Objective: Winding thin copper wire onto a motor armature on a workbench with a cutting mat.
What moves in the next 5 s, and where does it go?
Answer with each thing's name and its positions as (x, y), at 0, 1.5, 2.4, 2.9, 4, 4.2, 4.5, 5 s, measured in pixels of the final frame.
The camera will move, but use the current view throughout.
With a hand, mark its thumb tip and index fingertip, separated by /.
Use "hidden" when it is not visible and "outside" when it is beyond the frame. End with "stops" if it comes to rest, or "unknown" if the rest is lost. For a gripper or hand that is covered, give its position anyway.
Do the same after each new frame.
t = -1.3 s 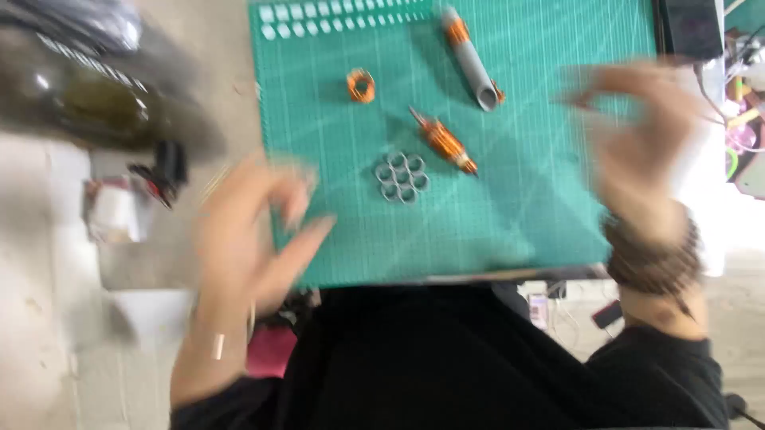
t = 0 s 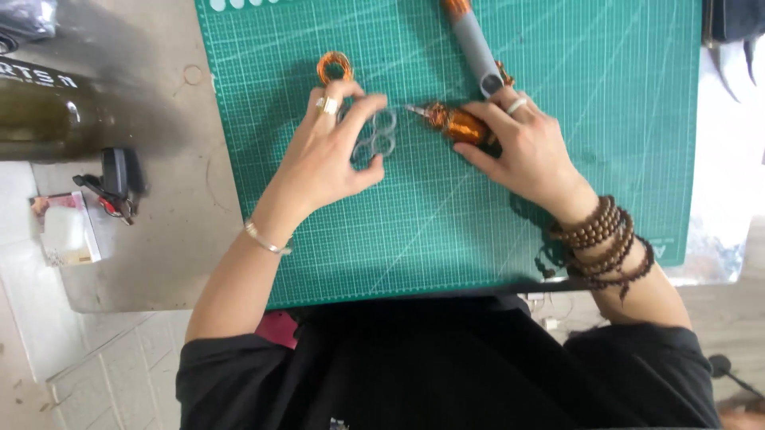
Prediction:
copper-wound motor armature: (461, 125) (461, 125) (442, 156) (444, 153) (470, 144) (470, 148) (458, 157) (454, 166)
gray honeycomb cluster of plastic rings: (372, 134) (252, 114) stops
left hand: (379, 159)/(379, 103) (379, 160)/(340, 194) (410, 177)/(409, 136) (417, 173)/(421, 131) (416, 157)/(395, 143) (419, 160)/(410, 147) (409, 157)/(401, 151) (443, 204)/(433, 151)
right hand: (457, 145)/(467, 108) (456, 144)/(471, 110) (445, 173)/(447, 134) (445, 171)/(447, 131) (494, 143)/(471, 156) (490, 144)/(459, 165) (479, 155)/(450, 166) (464, 173)/(444, 164)

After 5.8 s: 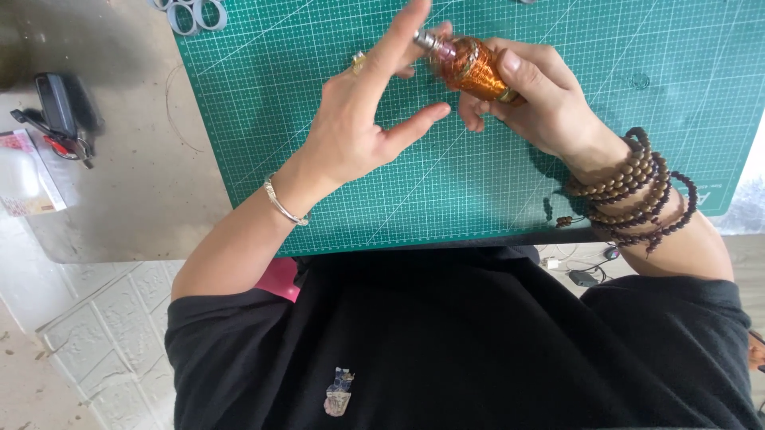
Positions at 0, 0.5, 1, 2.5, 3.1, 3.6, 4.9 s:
copper-wound motor armature: (473, 69) (447, 99) (449, 102) (463, 101) (467, 105) (469, 104) (478, 97)
left hand: (452, 112)/(418, 11) (443, 130)/(439, 66) (444, 120)/(446, 81) (454, 146)/(450, 69) (440, 130)/(443, 85) (438, 122)/(441, 90) (454, 111)/(456, 70)
right hand: (502, 59)/(456, 83) (461, 108)/(444, 98) (455, 112)/(442, 94) (453, 121)/(443, 96) (463, 110)/(463, 119) (474, 93)/(469, 125) (477, 74)/(463, 109)

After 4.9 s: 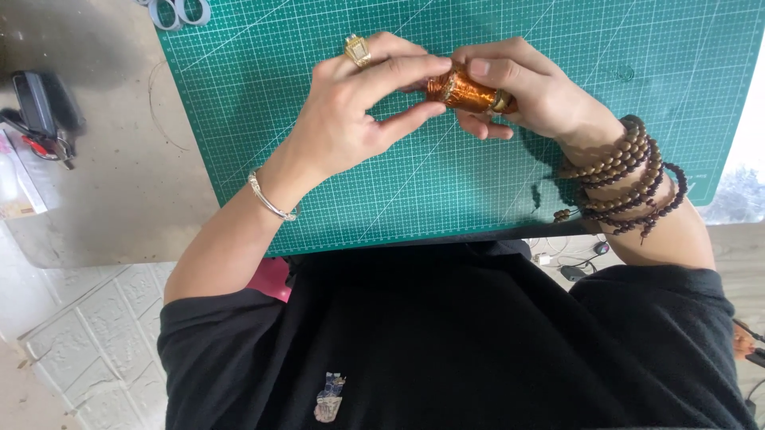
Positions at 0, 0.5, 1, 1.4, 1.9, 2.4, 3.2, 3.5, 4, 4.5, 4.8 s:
copper-wound motor armature: (466, 91) (461, 87) (469, 86) (471, 86) (466, 95) (468, 90) (478, 88) (480, 86) (504, 76) (497, 83) (498, 81)
thin loose copper wire strand: hidden hidden (415, 62) (376, 60) (391, 71) (404, 82) (366, 66) (344, 43) (321, 24) (399, 49) (397, 38)
left hand: (443, 106)/(444, 64) (439, 114)/(440, 62) (396, 73)/(399, 55) (352, 38)/(374, 52) (440, 115)/(445, 66) (407, 72)/(401, 76) (379, 52)/(385, 53) (355, 31)/(351, 28) (314, 7)/(311, 12) (407, 82)/(388, 56) (448, 103)/(419, 60)
right hand: (465, 68)/(452, 104) (463, 90)/(457, 100) (468, 87)/(445, 108) (470, 87)/(450, 113) (463, 95)/(451, 118) (468, 88)/(441, 116) (478, 82)/(450, 120) (482, 80)/(454, 118) (507, 72)/(469, 103) (502, 77)/(463, 108) (502, 74)/(463, 110)

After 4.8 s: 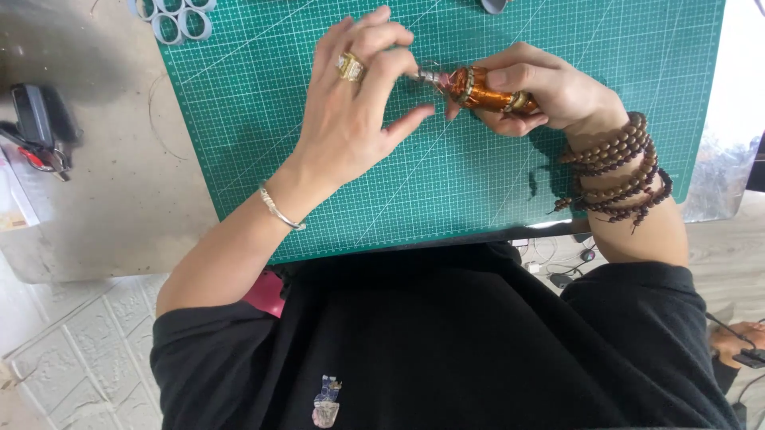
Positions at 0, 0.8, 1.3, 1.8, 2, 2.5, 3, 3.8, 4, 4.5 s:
copper-wound motor armature: (483, 90) (470, 111) (464, 111) (463, 112) (459, 114) (461, 106) (479, 93) (469, 90) (459, 94) (449, 98)
thin loose copper wire strand: (393, 45) (388, 26) (396, 12) (396, 12) (396, 12) (396, 12) (387, 13) (409, 19) (404, 7) (404, 7)
left hand: (437, 111)/(410, 70) (373, 59)/(400, 68) (446, 141)/(426, 87) (443, 159)/(416, 108) (437, 149)/(420, 97) (416, 105)/(403, 92) (380, 82)/(378, 84) (385, 82)/(394, 66) (432, 128)/(441, 90) (438, 155)/(444, 140)
right hand: (486, 82)/(452, 117) (471, 118)/(462, 133) (462, 123)/(464, 133) (456, 131)/(436, 125) (452, 132)/(435, 122) (450, 129)/(425, 101) (467, 108)/(436, 89) (461, 111)/(443, 100) (444, 119)/(429, 90) (443, 127)/(448, 79)

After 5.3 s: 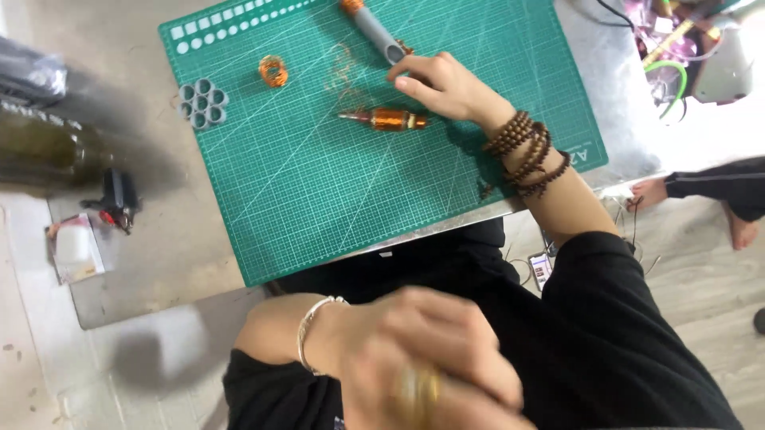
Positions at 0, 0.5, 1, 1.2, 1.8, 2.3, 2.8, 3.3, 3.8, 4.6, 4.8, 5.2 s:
large translucent olive sports bottle: (50, 146) (50, 146) (50, 146) (50, 146) outside (133, 160) (440, 272) (439, 288) (421, 250) (460, 279) (450, 281) (464, 280)
black bottle lid with strap: hidden hidden hidden hidden hidden outside (419, 342) (464, 367) (442, 311) (422, 279) (418, 272) (350, 280)
left hand: (445, 429)/(489, 428) (453, 423)/(449, 403) outside outside outside (142, 280)/(58, 216) (458, 390)/(449, 309) (522, 398)/(455, 336) (454, 359)/(400, 366) (518, 369)/(479, 358) (508, 340)/(408, 296) (314, 274)/(340, 249)
right hand: (396, 82)/(391, 84) (401, 66)/(392, 77) (394, 51)/(394, 51) (282, 100)/(277, 86) outside (76, 188)/(132, 151) (455, 248)/(406, 250) (436, 262)/(439, 259) (462, 250)/(473, 274) (477, 267)/(464, 293) (490, 265)/(489, 292) (497, 264)/(500, 285)

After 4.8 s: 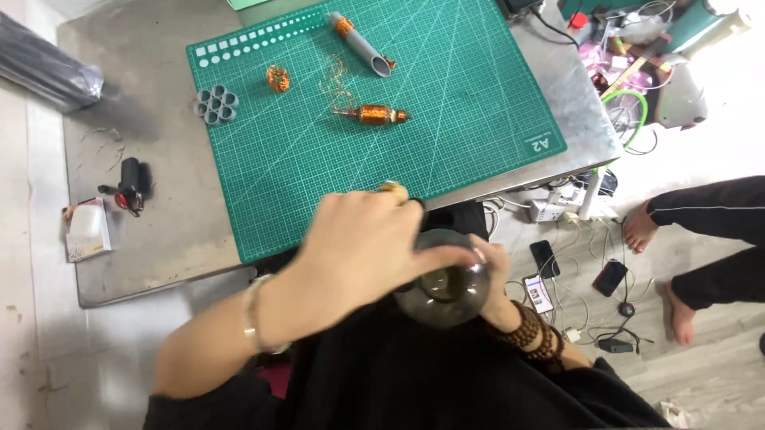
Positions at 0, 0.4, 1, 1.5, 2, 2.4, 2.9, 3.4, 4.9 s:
large translucent olive sports bottle: (442, 281) (450, 268) (436, 278) (428, 279) (428, 271) (433, 274) (436, 283) (423, 252) (417, 260)
black bottle lid with strap: (400, 221) (341, 224) (250, 204) (258, 201) stops
clear plastic straw: hidden hidden hidden hidden (405, 267) (425, 306) (460, 336) (462, 334) (439, 318)
left hand: (476, 263)/(393, 246) (311, 203)/(333, 194) (226, 193)/(213, 183) (399, 276)/(399, 275) (403, 287)/(408, 288) (432, 365)/(448, 342) (442, 393)/(491, 385) (446, 359)/(484, 356) (436, 358)/(447, 364)
right hand: (472, 241)/(473, 267) (478, 241)/(483, 261) (469, 246)/(478, 269) (433, 263)/(446, 266) (442, 249)/(451, 267) (450, 254)/(459, 269) (459, 256)/(450, 266) (449, 232)/(452, 245) (441, 246)/(446, 252)

